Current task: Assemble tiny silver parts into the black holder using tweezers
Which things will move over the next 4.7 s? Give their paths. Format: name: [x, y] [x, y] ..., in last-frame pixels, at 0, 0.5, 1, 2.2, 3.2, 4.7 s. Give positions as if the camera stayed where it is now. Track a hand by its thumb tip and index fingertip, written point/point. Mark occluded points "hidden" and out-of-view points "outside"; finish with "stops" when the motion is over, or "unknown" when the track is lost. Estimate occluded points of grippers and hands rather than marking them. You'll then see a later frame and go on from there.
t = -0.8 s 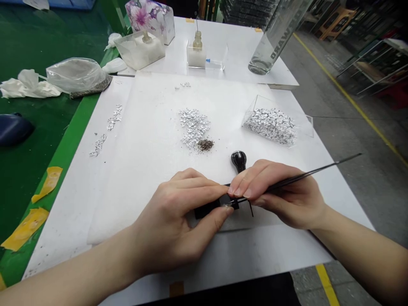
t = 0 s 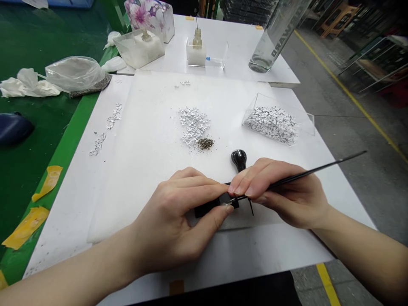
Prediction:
black tweezers: [295, 178] [298, 181] [309, 203] [275, 132] [286, 136] [314, 183]
left hand: [228, 207]/[246, 206] [228, 208]/[240, 207] [226, 208]/[239, 207] [223, 205]/[241, 199] [223, 205]/[242, 195] [226, 206]/[250, 205]
right hand: [252, 200]/[248, 198] [254, 204]/[250, 203] [253, 216]/[242, 218] [238, 145]/[233, 145] [244, 149]/[239, 148] [255, 206]/[248, 207]

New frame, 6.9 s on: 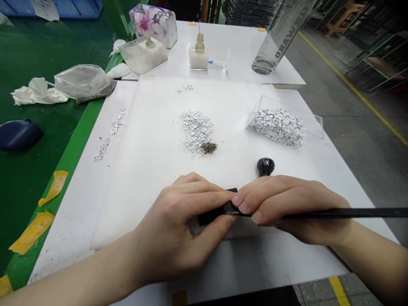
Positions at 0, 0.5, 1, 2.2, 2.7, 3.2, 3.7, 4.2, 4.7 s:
black tweezers: [324, 213] [324, 211] [323, 215] [323, 209] [320, 211] [337, 225] [341, 238] [314, 141] [283, 144]
left hand: [232, 216]/[249, 214] [232, 215]/[248, 213] [230, 214]/[248, 214] [231, 214]/[250, 211] [233, 215]/[249, 212] [230, 214]/[248, 215] [228, 213]/[250, 209] [228, 212]/[246, 201] [227, 211]/[253, 200]
right hand: [266, 228]/[255, 231] [266, 226]/[254, 230] [267, 228]/[253, 229] [267, 225]/[256, 228] [265, 229]/[254, 233] [266, 232]/[253, 234] [256, 229]/[248, 231] [256, 146]/[253, 141] [241, 152]/[238, 147]

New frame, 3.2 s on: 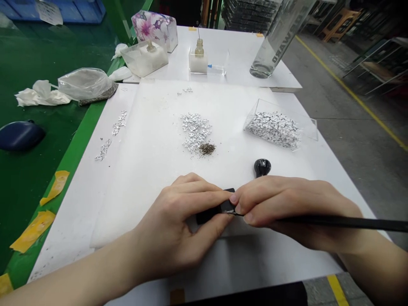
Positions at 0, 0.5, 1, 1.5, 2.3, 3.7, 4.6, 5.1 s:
black tweezers: [325, 221] [327, 234] [307, 143] [278, 146] [282, 150] [313, 200] [309, 197] [309, 198]
left hand: [227, 213]/[244, 214] [226, 212]/[247, 208] [225, 211]/[242, 200] [225, 210]/[249, 199] [223, 209]/[244, 203] [227, 214]/[251, 208] stops
right hand: [260, 229]/[248, 231] [252, 227]/[243, 228] [252, 147]/[249, 143] [238, 153]/[235, 149] [241, 153]/[237, 151] [257, 222]/[255, 220] [257, 223]/[253, 218] [259, 220]/[254, 219]

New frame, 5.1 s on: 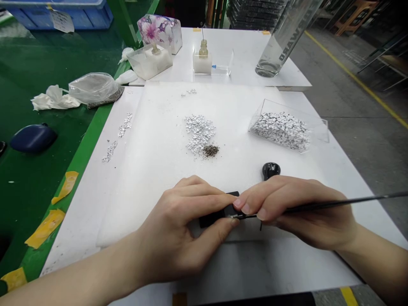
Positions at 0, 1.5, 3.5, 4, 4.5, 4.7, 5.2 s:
black tweezers: [319, 205] [339, 182] [245, 185] stops
black holder block: [221, 210] [224, 212] [247, 285] [248, 281] [256, 299] [244, 244] [240, 213]
black round-handled screwdriver: [270, 176] [270, 176] hidden hidden [372, 173] [279, 174] [271, 184]
left hand: [234, 220]/[253, 213] [231, 218]/[249, 210] [262, 302]/outside [264, 302]/[283, 298] outside/[294, 303] [246, 249]/[265, 242] [232, 217]/[248, 210]
right hand: [263, 226]/[259, 226] [279, 211]/[274, 205] unknown

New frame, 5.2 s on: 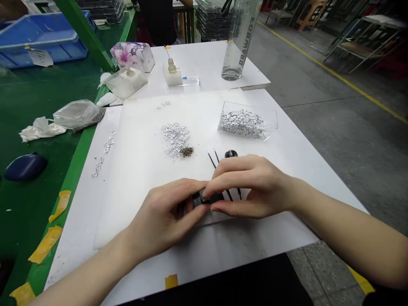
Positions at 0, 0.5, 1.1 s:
left hand: [204, 204]/[215, 195] [203, 201]/[212, 188] [166, 166]/[174, 156]
right hand: [215, 206]/[209, 201] [239, 155]/[242, 157] [277, 96]/[270, 99]

